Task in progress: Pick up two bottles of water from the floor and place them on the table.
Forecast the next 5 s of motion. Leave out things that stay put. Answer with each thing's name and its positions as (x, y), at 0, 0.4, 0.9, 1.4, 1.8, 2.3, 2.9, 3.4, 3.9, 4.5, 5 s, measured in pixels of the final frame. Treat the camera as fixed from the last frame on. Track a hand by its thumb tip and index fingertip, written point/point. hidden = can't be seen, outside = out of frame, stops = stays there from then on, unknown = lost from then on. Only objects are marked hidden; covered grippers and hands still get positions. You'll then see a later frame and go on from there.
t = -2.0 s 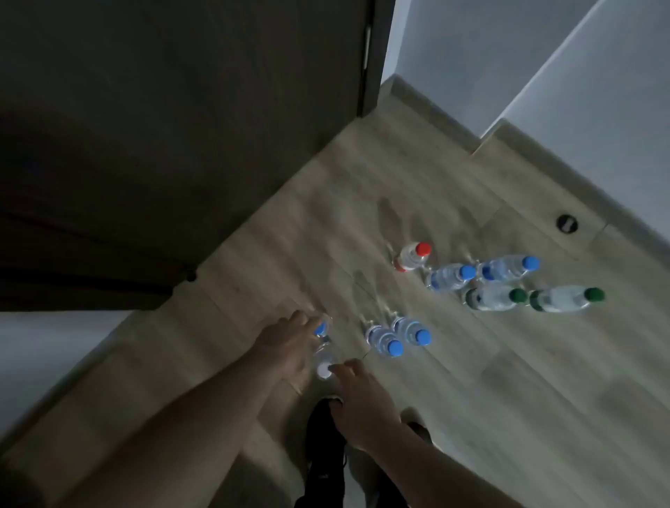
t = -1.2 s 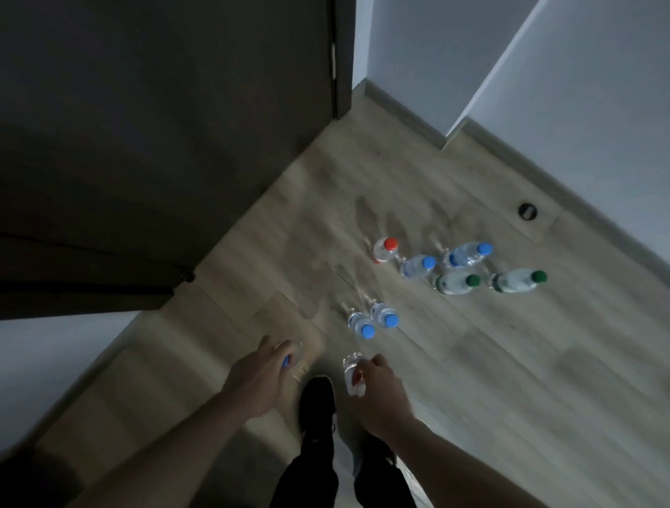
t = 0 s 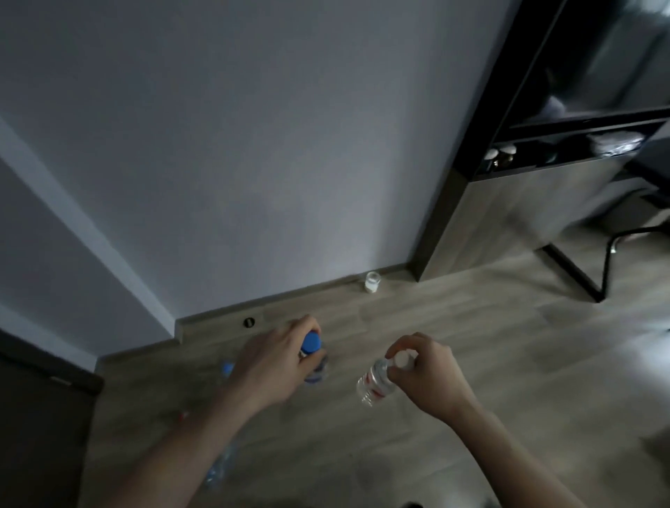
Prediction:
small blue-capped water bottle: (313, 363) (484, 317) (606, 236) outside outside outside outside outside outside outside outside
white-capped water bottle with red label: (381, 379) (569, 341) outside outside outside outside outside outside outside outside outside
left hand: (325, 351)/(314, 342) (489, 295)/(473, 290) (621, 223)/(601, 216) outside outside outside outside outside outside outside outside
right hand: (395, 373)/(389, 365) (563, 330)/(550, 315) outside outside outside outside outside outside outside outside outside

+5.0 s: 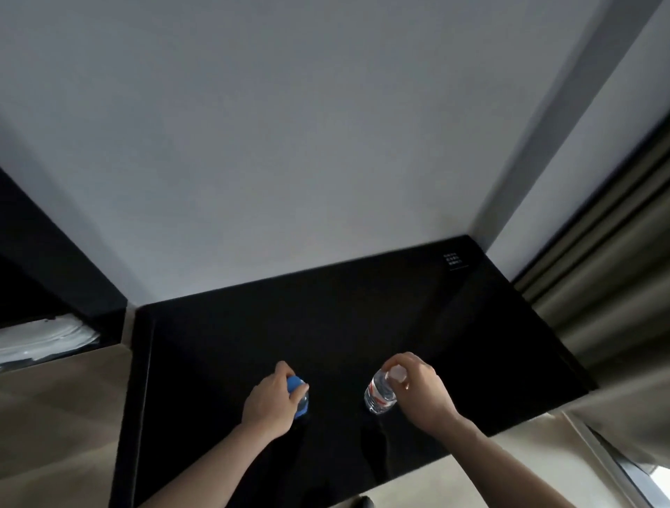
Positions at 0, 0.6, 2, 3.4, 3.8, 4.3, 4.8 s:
small blue-capped water bottle: (298, 398) (326, 372) (430, 289) (443, 259) (445, 252) (446, 247) (443, 236)
white-capped water bottle with red label: (383, 391) (408, 372) (484, 276) (473, 219) (477, 215) (477, 214) (481, 210)
left hand: (305, 381)/(293, 381) (333, 359)/(323, 355) (431, 281)/(423, 278) (442, 252)/(436, 250) (445, 245)/(438, 242) (444, 239)/(437, 235) (439, 230)/(435, 223)
right hand: (392, 380)/(384, 375) (423, 350)/(416, 338) (494, 260)/(485, 249) (484, 204)/(476, 204) (491, 199)/(480, 201) (485, 198)/(478, 194) (493, 198)/(488, 185)

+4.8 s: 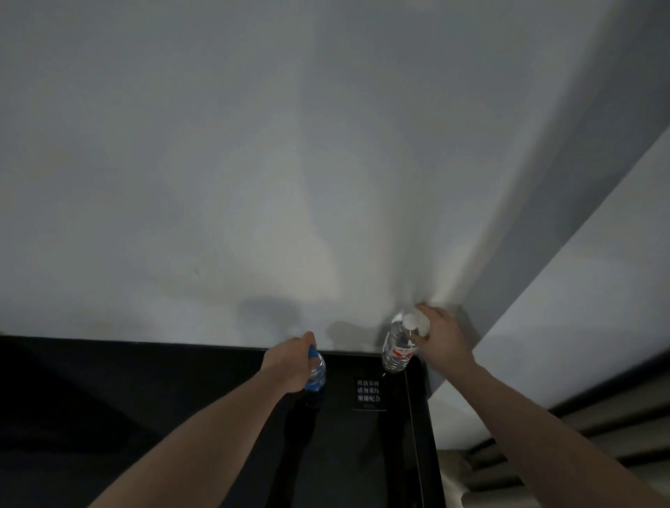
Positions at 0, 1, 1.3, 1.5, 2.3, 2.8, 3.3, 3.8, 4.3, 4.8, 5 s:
small blue-capped water bottle: (314, 371) (333, 362) (336, 367) (338, 365) (363, 351) (367, 350) (368, 349) (358, 349) stops
white-capped water bottle with red label: (401, 344) (403, 345) (402, 344) (400, 344) (397, 346) (397, 346) (395, 343) (384, 344) stops
left hand: (312, 360)/(312, 346) (327, 354)/(335, 336) (333, 358)/(338, 340) (339, 346)/(340, 333) (358, 339)/(364, 325) (372, 333)/(370, 322) (373, 331)/(371, 322) (361, 331)/(361, 321) (358, 332)/(358, 319) stops
right hand: (411, 335)/(416, 310) (399, 418)/(408, 378) (407, 331)/(415, 308) (409, 326)/(408, 322) (404, 328)/(404, 320) (404, 328)/(406, 322) (398, 325)/(405, 322) (387, 324)/(392, 321) stops

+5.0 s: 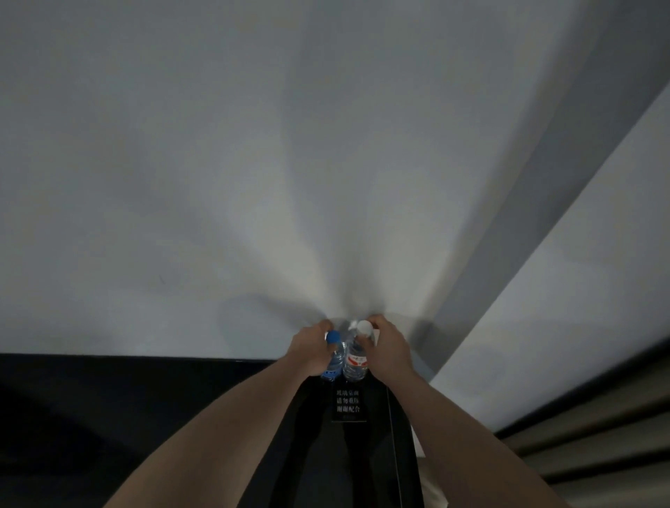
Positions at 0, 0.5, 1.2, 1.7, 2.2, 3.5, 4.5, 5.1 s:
left hand: (332, 340)/(332, 325) (258, 484)/(266, 441) outside outside outside unknown
right hand: (360, 335)/(365, 326) (331, 507)/(343, 457) outside outside outside unknown

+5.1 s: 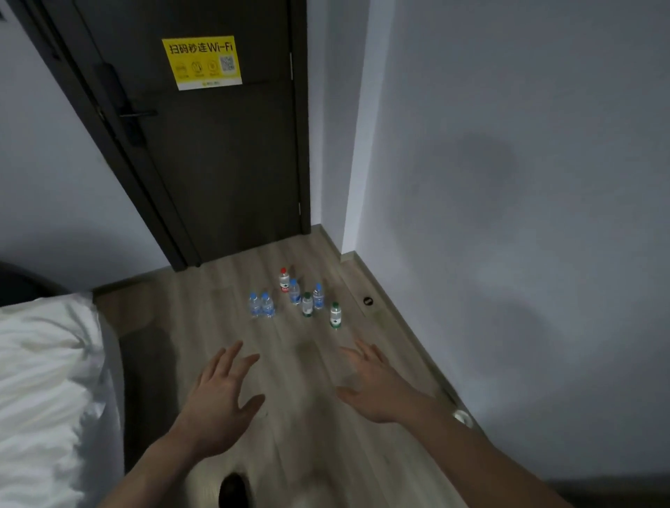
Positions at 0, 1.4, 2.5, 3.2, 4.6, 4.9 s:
green-capped water bottle: (307, 304) (307, 304) (303, 297) (293, 231) (408, 423) outside
green-capped water bottle: (335, 315) (335, 315) (327, 310) (313, 245) outside outside
left hand: (264, 395)/(257, 352) (301, 253)/(305, 248) (307, 286)/(306, 283) (294, 212)/(293, 208) (433, 431)/(436, 418) outside
right hand: (338, 389)/(341, 344) (332, 263)/(342, 258) (330, 296)/(331, 294) (309, 215)/(314, 216) outside outside

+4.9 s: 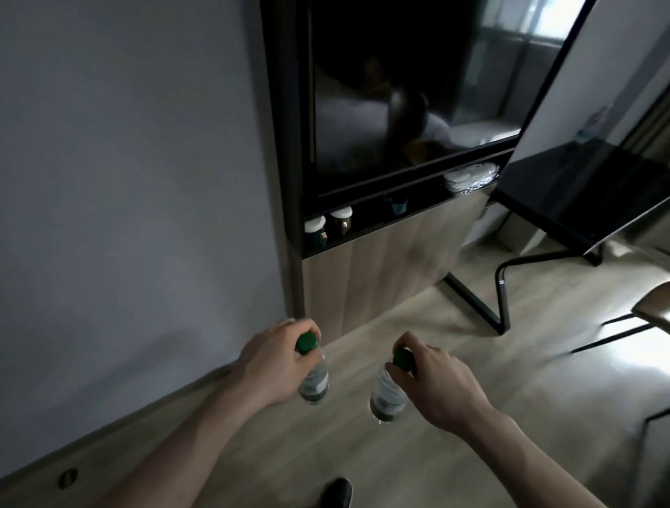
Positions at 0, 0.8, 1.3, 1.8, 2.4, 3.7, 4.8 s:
green-capped water bottle: (312, 372) (544, 265) (601, 235) (660, 191) (658, 184) (643, 146) (638, 137)
green-capped water bottle: (392, 390) (624, 272) outside outside outside (668, 134) (649, 135)
left hand: (324, 347)/(319, 340) (556, 247)/(548, 244) (612, 218)/(603, 215) outside/(658, 176) (662, 168)/(657, 168) (645, 140)/(641, 140) (641, 127)/(633, 131)
right hand: (388, 360)/(403, 356) (615, 255)/(623, 255) outside outside outside (661, 130)/(664, 131) (650, 134)/(644, 130)

